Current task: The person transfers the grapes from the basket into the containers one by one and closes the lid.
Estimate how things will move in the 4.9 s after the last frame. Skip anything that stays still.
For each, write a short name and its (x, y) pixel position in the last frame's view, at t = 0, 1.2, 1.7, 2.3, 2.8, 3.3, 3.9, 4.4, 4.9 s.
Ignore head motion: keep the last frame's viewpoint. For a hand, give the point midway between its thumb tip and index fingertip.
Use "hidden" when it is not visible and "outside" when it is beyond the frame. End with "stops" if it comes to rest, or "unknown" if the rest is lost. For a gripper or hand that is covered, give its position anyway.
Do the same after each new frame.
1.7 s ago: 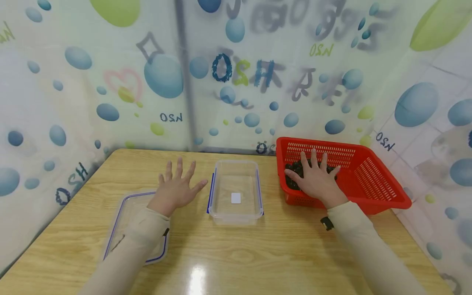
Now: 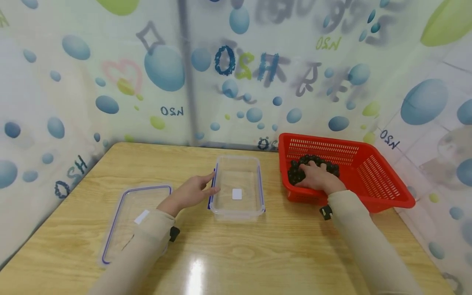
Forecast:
bunch of dark grapes: (299, 171) (299, 171) (298, 166) (288, 147) (251, 150) (235, 177) stops
right hand: (294, 177) (294, 177) (296, 165) (289, 146) (252, 150) (235, 168) (233, 171) (229, 168) (227, 169)

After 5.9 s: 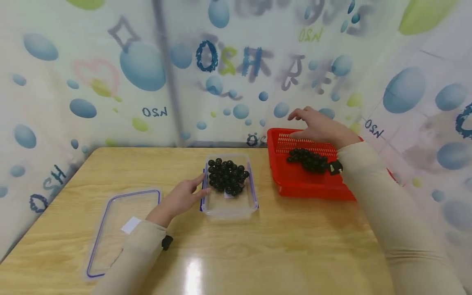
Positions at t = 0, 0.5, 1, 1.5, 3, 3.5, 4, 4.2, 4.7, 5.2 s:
bunch of dark grapes: (310, 161) (310, 161) (306, 160) (306, 162) (250, 154) (223, 180) (220, 184) (220, 185) (223, 189) (224, 189)
right hand: (285, 129) (299, 136) (296, 159) (300, 163) (249, 155) (222, 182) (218, 189) (219, 190) (220, 200) (221, 196)

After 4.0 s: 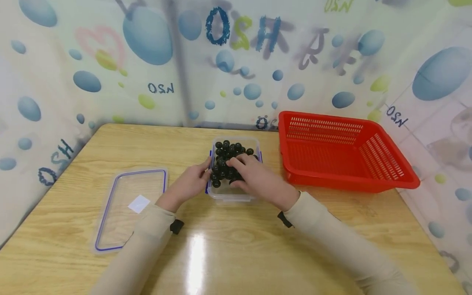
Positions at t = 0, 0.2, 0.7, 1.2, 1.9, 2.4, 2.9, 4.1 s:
bunch of dark grapes: (229, 171) (229, 172) (231, 176) (232, 177) (227, 176) (225, 176) (239, 177) (239, 177)
clear plastic lid with blue seal: (133, 207) (133, 207) (133, 207) (133, 207) (133, 207) (133, 207) (132, 208) (212, 154)
right hand: (225, 175) (226, 176) (227, 186) (228, 183) (220, 184) (219, 180) (163, 204) (236, 150)

